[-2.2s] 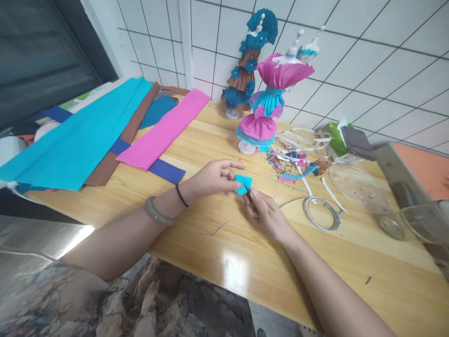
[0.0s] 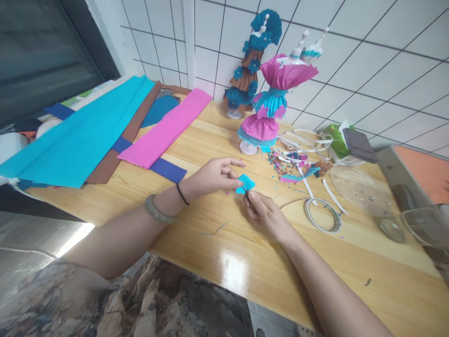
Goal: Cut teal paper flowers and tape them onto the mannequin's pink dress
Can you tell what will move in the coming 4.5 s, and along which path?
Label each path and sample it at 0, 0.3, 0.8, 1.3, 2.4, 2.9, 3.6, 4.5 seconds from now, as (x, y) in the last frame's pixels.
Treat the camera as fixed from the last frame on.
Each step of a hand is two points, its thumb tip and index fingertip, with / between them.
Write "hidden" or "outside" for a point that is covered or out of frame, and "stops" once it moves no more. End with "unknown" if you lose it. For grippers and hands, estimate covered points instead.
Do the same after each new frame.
left hand: (244, 185)/(245, 167) (244, 180)/(246, 166) (244, 184)/(247, 167) (243, 186)/(246, 168) (245, 190)/(249, 171) (245, 190)/(249, 171) (244, 192)/(250, 174) (245, 197)/(251, 177)

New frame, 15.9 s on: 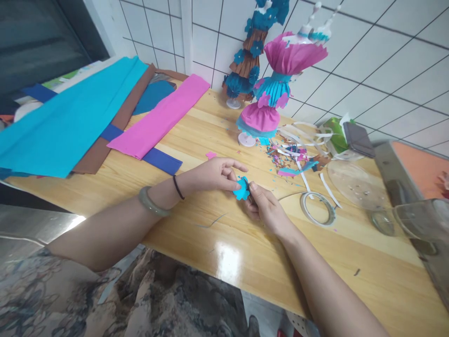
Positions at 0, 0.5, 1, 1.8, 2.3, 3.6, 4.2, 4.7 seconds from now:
small teal paper flower: (241, 189) (241, 188) (241, 188) (243, 188) (242, 188) (240, 187) (243, 184) (244, 180)
left hand: (242, 189)/(247, 173) (242, 186)/(246, 170) (242, 187)/(247, 171) (243, 189)/(247, 173) (242, 188)/(247, 173) (243, 180)/(244, 166) (250, 179)/(245, 177) (245, 184)/(241, 183)

